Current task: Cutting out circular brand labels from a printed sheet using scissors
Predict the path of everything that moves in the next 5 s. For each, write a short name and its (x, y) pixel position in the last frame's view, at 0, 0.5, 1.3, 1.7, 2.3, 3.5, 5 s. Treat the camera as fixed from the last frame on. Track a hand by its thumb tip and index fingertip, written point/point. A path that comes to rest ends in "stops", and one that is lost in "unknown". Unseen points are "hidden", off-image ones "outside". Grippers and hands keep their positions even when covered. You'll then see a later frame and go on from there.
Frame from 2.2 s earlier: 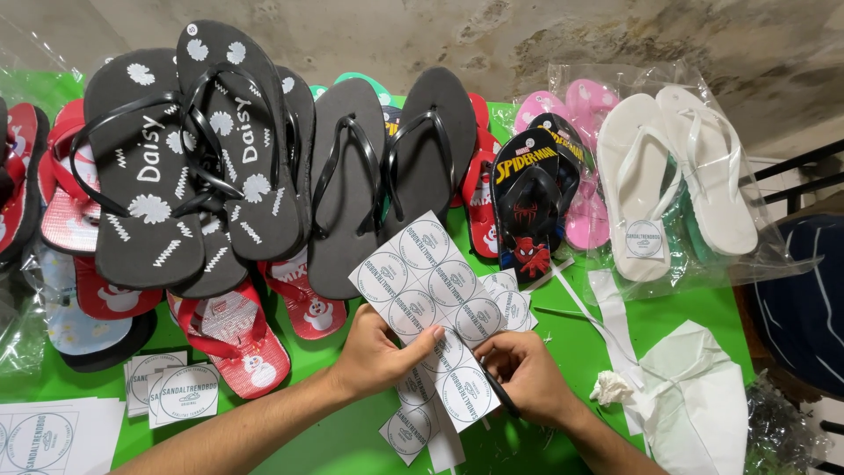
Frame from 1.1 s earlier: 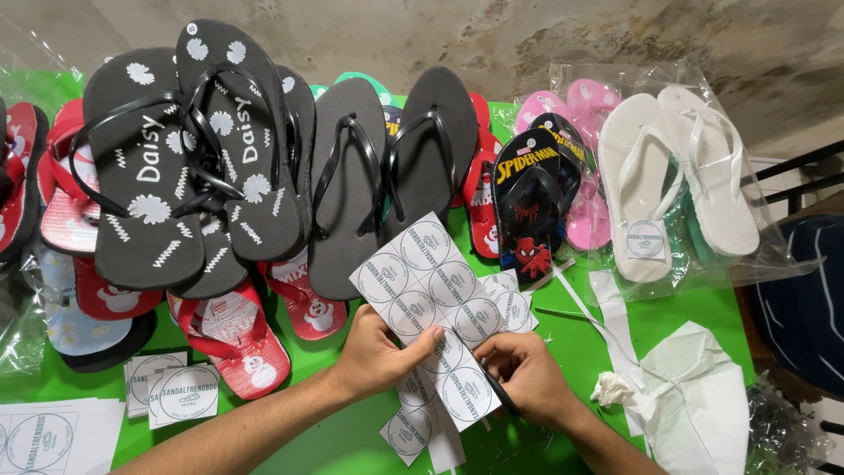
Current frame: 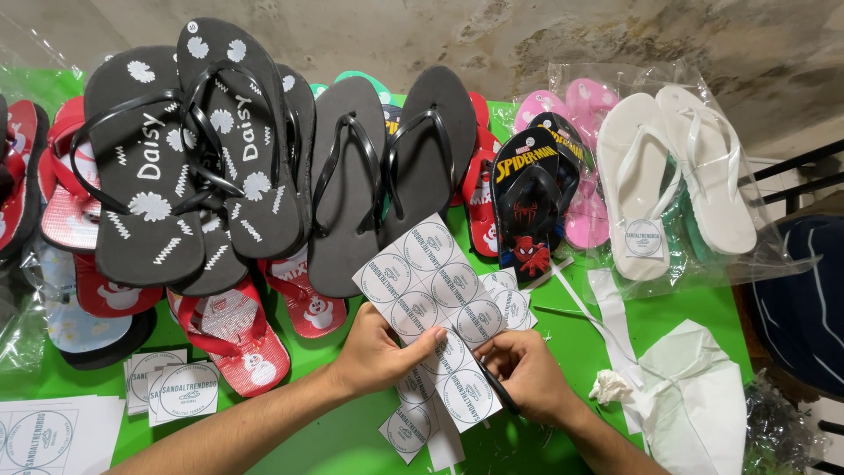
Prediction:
printed sheet of circular labels: (437, 309) (438, 310) (438, 310) (439, 311) (440, 312) (440, 309) (485, 342)
black-handled scissors: (488, 376) (488, 377) (488, 376) (489, 377) (490, 377) (492, 377) (561, 317)
left hand: (443, 328)/(444, 327) (445, 331)/(449, 323) (444, 330)/(448, 324) (447, 333)/(451, 322) (446, 332)/(452, 322) (443, 333)/(446, 334) (419, 360)/(462, 382)
right hand: (465, 390)/(471, 368) (466, 389)/(471, 371) (467, 388)/(475, 370) (464, 388)/(475, 377) (462, 389)/(477, 378) (465, 381)/(475, 375) (527, 314)/(553, 335)

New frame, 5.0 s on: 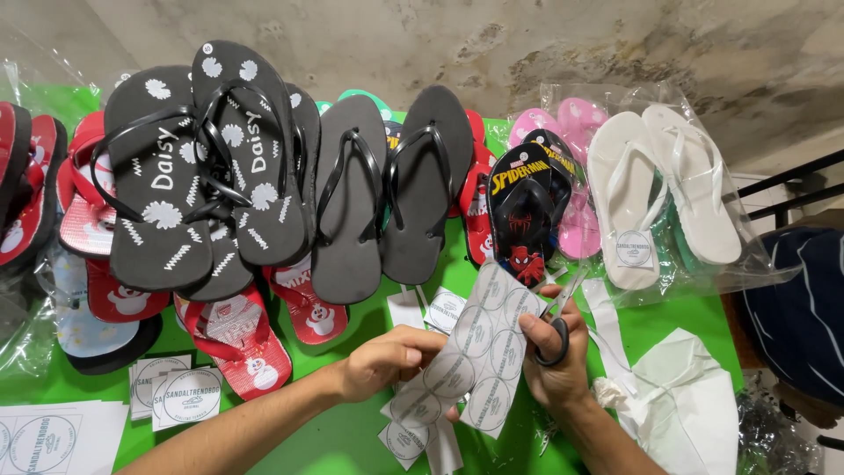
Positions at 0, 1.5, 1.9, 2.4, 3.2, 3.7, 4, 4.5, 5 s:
printed sheet of circular labels: (483, 346) (425, 282) (409, 290) (418, 296) stops
black-handled scissors: (555, 323) (486, 388) (477, 383) (476, 382) (474, 379) (473, 375) stops
left hand: (420, 361)/(460, 384) (430, 319)/(427, 363) (438, 324)/(437, 360) (445, 330)/(440, 361) (447, 335)/(442, 362) (446, 332)/(443, 363) (447, 333)/(445, 360) (446, 331)/(445, 356) (446, 330)/(441, 363)
right hand: (522, 320)/(548, 340) (462, 407)/(475, 370) (450, 402)/(470, 381) (450, 400)/(469, 379) (448, 399)/(469, 377) (450, 396)/(477, 376) stops

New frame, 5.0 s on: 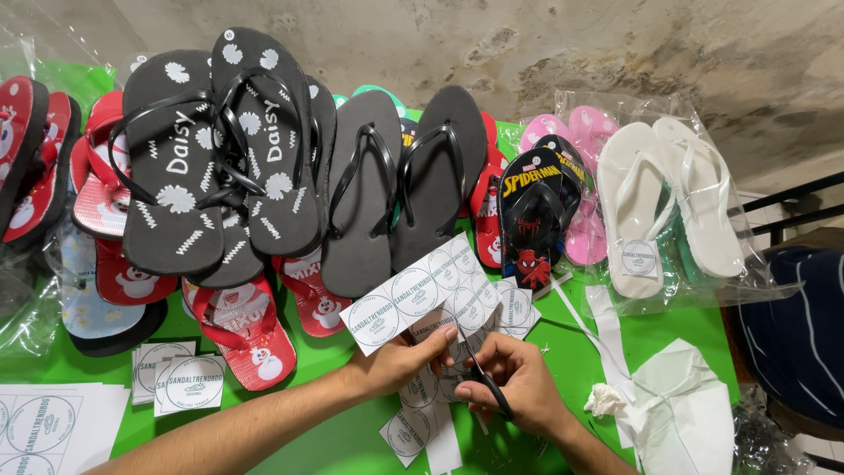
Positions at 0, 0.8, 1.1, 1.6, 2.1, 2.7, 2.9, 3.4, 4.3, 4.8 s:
printed sheet of circular labels: (425, 294) (424, 295) (428, 299) (428, 299) (429, 298) (430, 300) (432, 302) (430, 303) (435, 300) (441, 298)
left hand: (455, 329)/(449, 362) (457, 330)/(454, 356) (460, 335)/(457, 360) (461, 336)/(454, 363) (461, 335)/(457, 358) (460, 336)/(460, 352) (463, 340)/(455, 368) (463, 341)/(460, 361) (443, 324)/(454, 300) (441, 310)/(446, 321)

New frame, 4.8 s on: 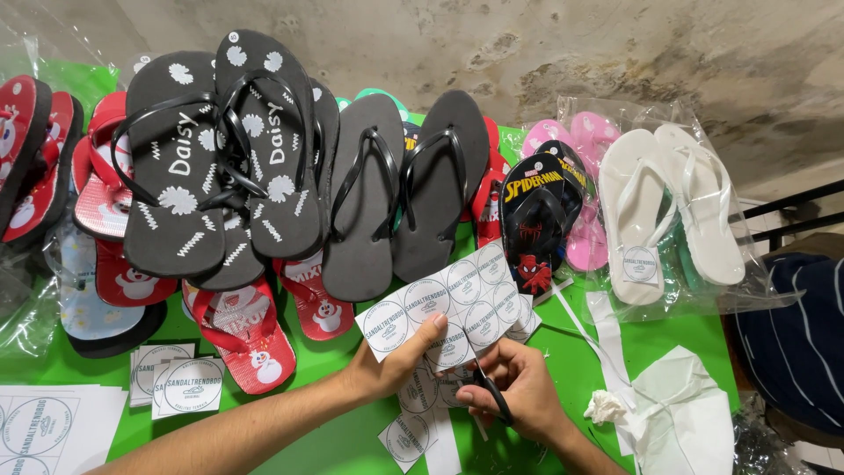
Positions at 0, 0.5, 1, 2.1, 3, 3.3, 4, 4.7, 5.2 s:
left hand: (441, 316)/(447, 327) (446, 320)/(444, 342) (448, 319)/(444, 349) (448, 322)/(433, 351) (450, 321)/(437, 351) (450, 322)/(436, 356) (451, 324)/(434, 358) (439, 325)/(454, 335) (436, 323)/(450, 337)
right hand: (457, 395)/(479, 373) (458, 395)/(483, 377) (459, 391)/(482, 373) (460, 393)/(484, 374) (459, 392)/(483, 373) (458, 393)/(483, 375) (456, 391)/(484, 371) (453, 403)/(475, 379) (456, 413)/(477, 384)

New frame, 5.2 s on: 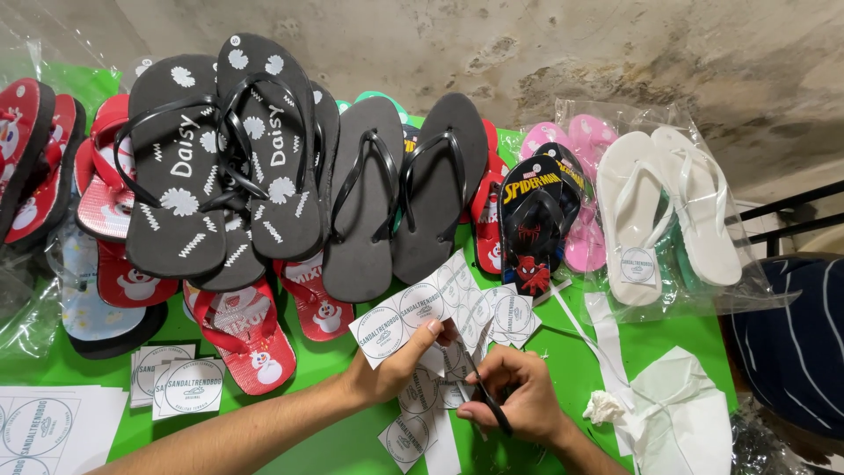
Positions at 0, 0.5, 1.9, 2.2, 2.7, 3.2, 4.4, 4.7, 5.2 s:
printed sheet of circular labels: (427, 310) (429, 313) (443, 309) (417, 306) (412, 294) stops
black-handled scissors: (481, 387) (487, 383) (531, 343) (524, 352) (481, 388) (481, 389) (481, 382) stops
left hand: (435, 323)/(450, 337) (440, 325)/(454, 338) (451, 338)/(443, 357) (437, 332)/(434, 354) (446, 324)/(414, 365) (449, 334)/(446, 360) (456, 339)/(452, 359) (455, 340)/(449, 360) (445, 331)/(439, 349)
right hand: (456, 412)/(476, 383) (454, 403)/(472, 373) (494, 347)/(517, 330) (485, 363)/(509, 345) (454, 401)/(471, 378) (455, 406)/(472, 378) (459, 399)/(478, 375) stops

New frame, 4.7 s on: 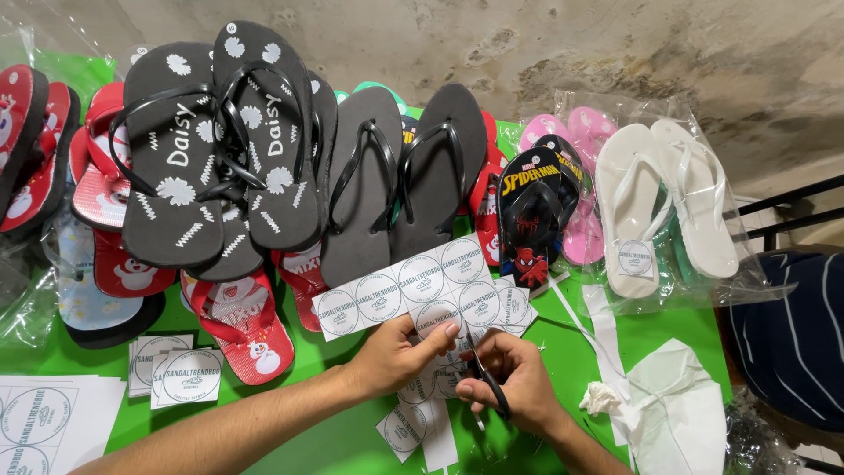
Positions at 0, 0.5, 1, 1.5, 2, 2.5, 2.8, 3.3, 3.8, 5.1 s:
left hand: (454, 331)/(448, 351) (444, 322)/(438, 340) (442, 321)/(455, 333) (444, 321)/(433, 357) (444, 319)/(460, 338) (445, 322)/(454, 350) (445, 321)/(442, 353) (449, 326)/(450, 352) (452, 333)/(459, 344) (452, 332)/(433, 362)

